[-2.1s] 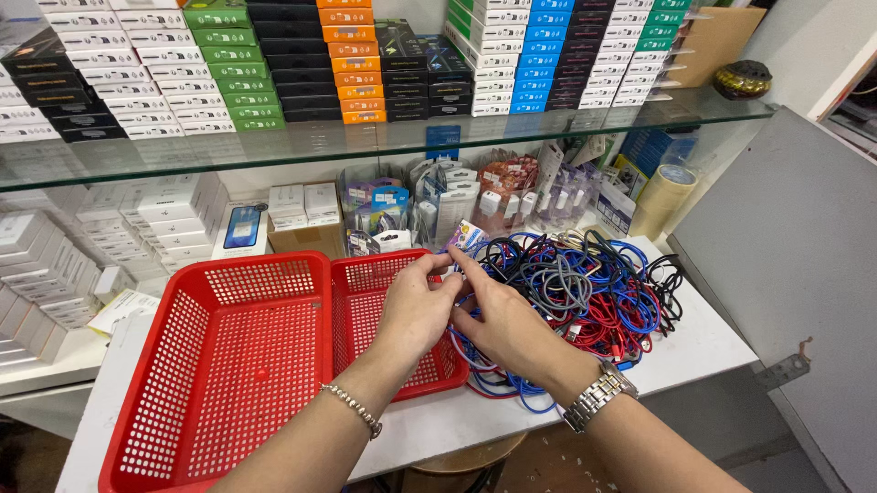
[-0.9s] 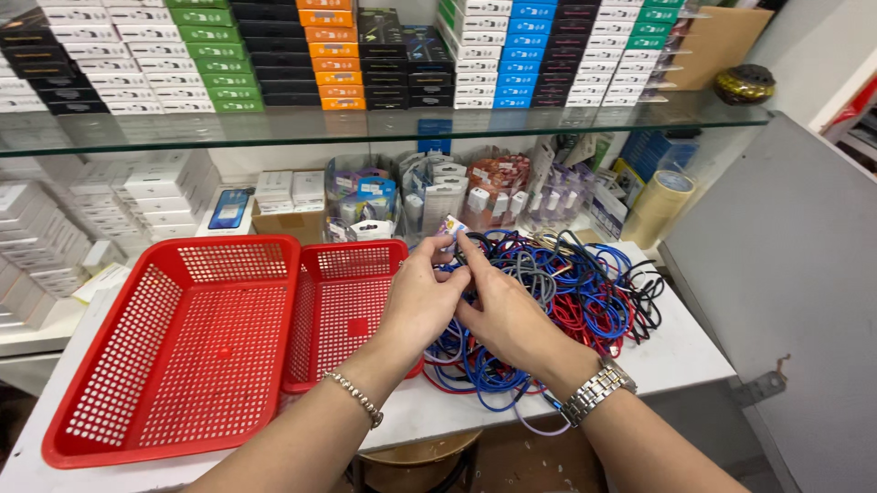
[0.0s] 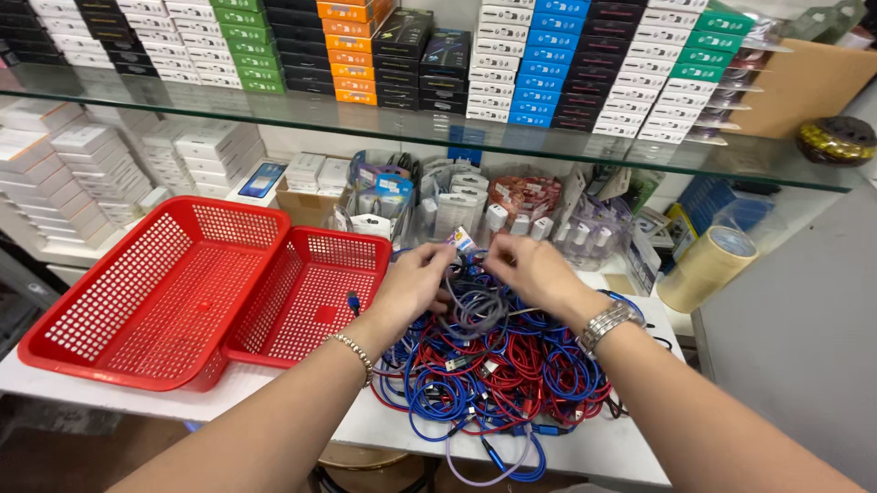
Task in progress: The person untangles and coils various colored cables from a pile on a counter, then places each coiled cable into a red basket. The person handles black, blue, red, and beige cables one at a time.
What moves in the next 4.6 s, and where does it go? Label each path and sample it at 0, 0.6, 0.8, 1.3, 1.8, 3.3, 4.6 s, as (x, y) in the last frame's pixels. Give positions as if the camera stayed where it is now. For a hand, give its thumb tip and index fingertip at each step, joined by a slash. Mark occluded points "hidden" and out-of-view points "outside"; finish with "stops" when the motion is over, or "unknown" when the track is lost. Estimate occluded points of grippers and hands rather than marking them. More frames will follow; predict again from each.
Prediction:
light gray braided cable: (477, 301) (478, 258) (462, 252) (455, 267) (474, 233) (463, 241) (444, 237)
left hand: (448, 252)/(448, 253) (468, 243)/(477, 240) (446, 226)/(455, 228) (422, 264)/(404, 261) (384, 212)/(396, 218) (309, 212)/(328, 232) (361, 204)/(365, 222)
right hand: (483, 262)/(491, 257) (519, 194)/(507, 204) (485, 236)/(478, 230) (459, 243)/(461, 242) (496, 228)/(497, 227) (585, 216)/(584, 237) (554, 214)/(551, 223)

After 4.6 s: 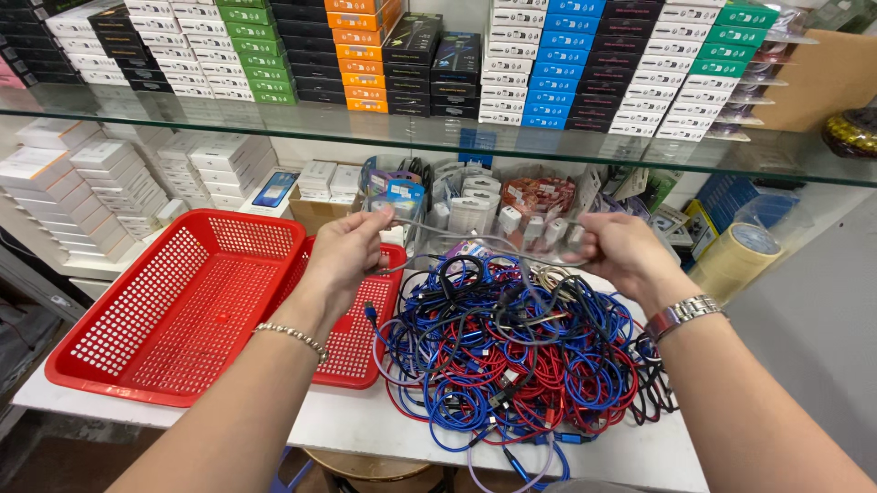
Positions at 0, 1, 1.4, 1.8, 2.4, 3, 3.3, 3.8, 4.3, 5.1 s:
light gray braided cable: (473, 241) (448, 232) (432, 203) (384, 222) (456, 211) (461, 241) (472, 280) (429, 259) (438, 245) (397, 269)
left hand: (391, 210)/(395, 228) (332, 204)/(331, 229) (296, 188)/(318, 191) (345, 166)/(366, 159) (426, 164)/(443, 173) (444, 190)/(461, 201) (467, 248)/(467, 288) (449, 211)/(446, 230) (420, 206)/(415, 228) (398, 232)/(414, 264)
right hand: (587, 216)/(584, 225) (542, 242)/(549, 258) (525, 267)/(527, 275) (463, 291)/(465, 310) (507, 247)/(494, 261) (494, 266)/(477, 282) (500, 267)/(485, 290) (441, 331)/(416, 326) (541, 215)/(533, 211) (420, 261)/(403, 245)

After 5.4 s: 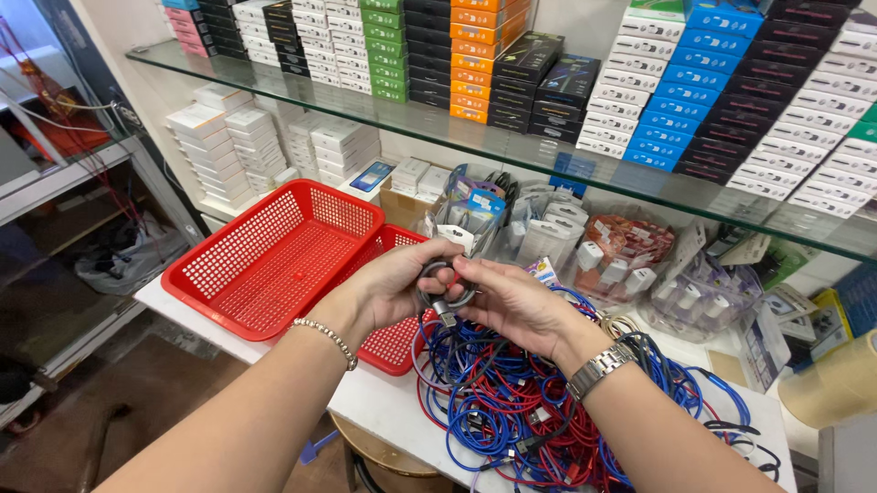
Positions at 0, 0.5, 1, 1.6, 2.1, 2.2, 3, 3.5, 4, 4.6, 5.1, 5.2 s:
light gray braided cable: (445, 285) (393, 262) (325, 227) (320, 238) (309, 238) stops
left hand: (460, 244)/(457, 262) (390, 251)/(389, 249) (306, 230)/(314, 232) (306, 247)/(311, 242) (338, 219)/(338, 214) (356, 221)/(356, 214) (479, 257)/(485, 248) (538, 291)/(542, 281) (573, 309)/(579, 290) (547, 331)/(545, 304) (582, 427)/(594, 384) (585, 424)/(597, 383)
right hand: (462, 262)/(445, 274) (395, 264)/(393, 260) (330, 228)/(337, 223) (329, 242)/(337, 241) (336, 226)/(339, 230) (355, 231)/(354, 234) (489, 262)/(481, 264) (551, 296)/(548, 285) (585, 313)/(584, 298) (561, 324)/(569, 309) (613, 433)/(637, 391) (619, 433)/(634, 395)

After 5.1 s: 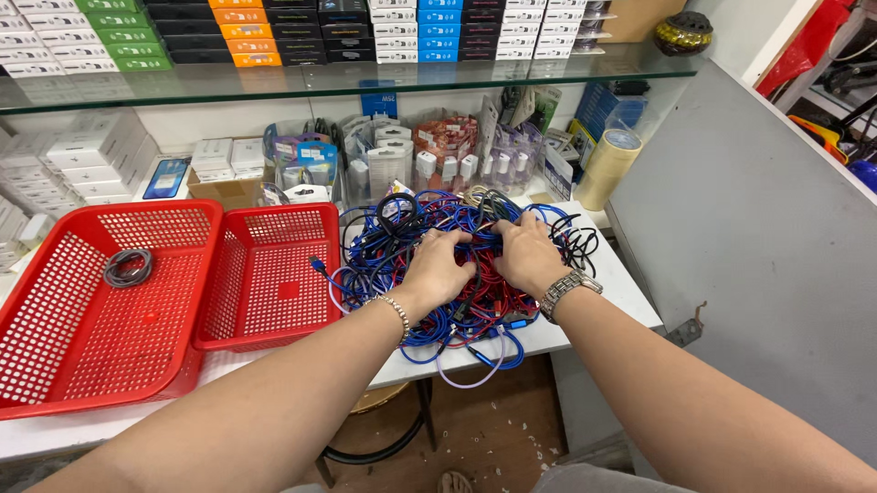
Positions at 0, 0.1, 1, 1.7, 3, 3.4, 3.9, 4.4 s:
black charging cable: (480, 236) (480, 236) (453, 173) (415, 174) (419, 167) (408, 204) (370, 164) (315, 158)
left hand: (474, 270)/(468, 238) (475, 267)/(469, 237) (415, 179)/(415, 184) (366, 162)/(391, 171) (320, 164)/(336, 164) (319, 178)/(292, 179) (342, 137)/(378, 161) (211, 155)/(241, 162)
right hand: (494, 263)/(495, 227) (497, 261)/(495, 231) (514, 116)/(500, 137) (475, 211)/(491, 176) (521, 132)/(512, 137) (448, 140)/(432, 140) (396, 165)/(402, 141) (400, 155)/(412, 167)

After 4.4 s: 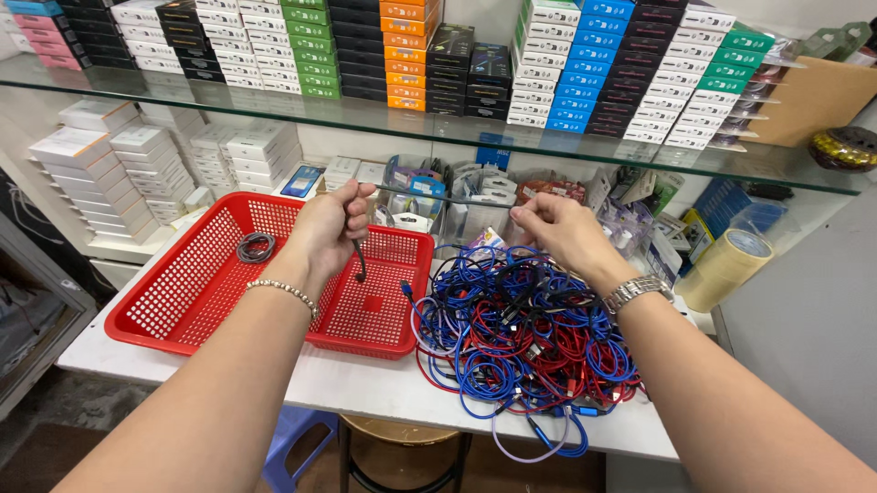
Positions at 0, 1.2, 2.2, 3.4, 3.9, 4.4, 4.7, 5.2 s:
black charging cable: (438, 200) (407, 233) (430, 241) (480, 235) (355, 152) (487, 236) (475, 160) (493, 247)
left hand: (357, 179)/(378, 190) (423, 171)/(451, 181) (434, 232)/(424, 248) (467, 241)/(461, 282) (315, 125)/(335, 112) (487, 241)/(470, 282) (475, 113)/(503, 113) (514, 218)/(515, 258)
right hand: (516, 215)/(523, 227) (436, 299)/(435, 304) (493, 244)/(507, 256) (531, 197)/(530, 209) (505, 229)/(510, 257) (567, 185)/(561, 198) (496, 239)/(494, 266) (538, 218)/(533, 232)

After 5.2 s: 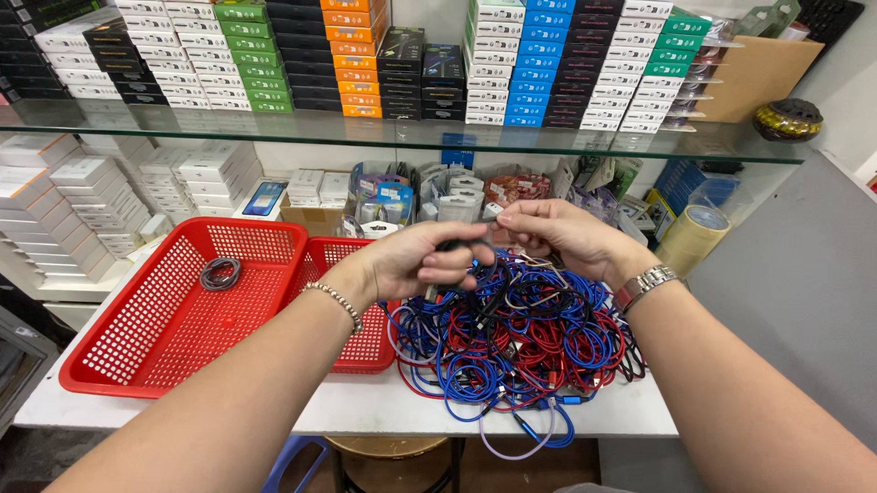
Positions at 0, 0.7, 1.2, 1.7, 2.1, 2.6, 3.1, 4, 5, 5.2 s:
black charging cable: (459, 252) (423, 203) (442, 237) (406, 238) (406, 237) (427, 255) (427, 230) (435, 234) (396, 253) (373, 255)
left hand: (476, 221)/(482, 261) (443, 193)/(452, 195) (445, 216)/(452, 231) (408, 200)/(420, 213) (406, 196)/(408, 208) (428, 232)/(431, 245) (412, 217)/(420, 222) (420, 239)/(425, 246) (395, 255)/(395, 256) (363, 257)/(365, 258)
right hand: (502, 218)/(498, 232) (450, 253)/(446, 242) (452, 238)/(458, 237) (510, 224)/(500, 223) (462, 219)/(450, 229) (444, 250)/(450, 261) (475, 249)/(466, 242) (465, 242)/(448, 242) (402, 257)/(401, 262) (382, 259)/(378, 265)

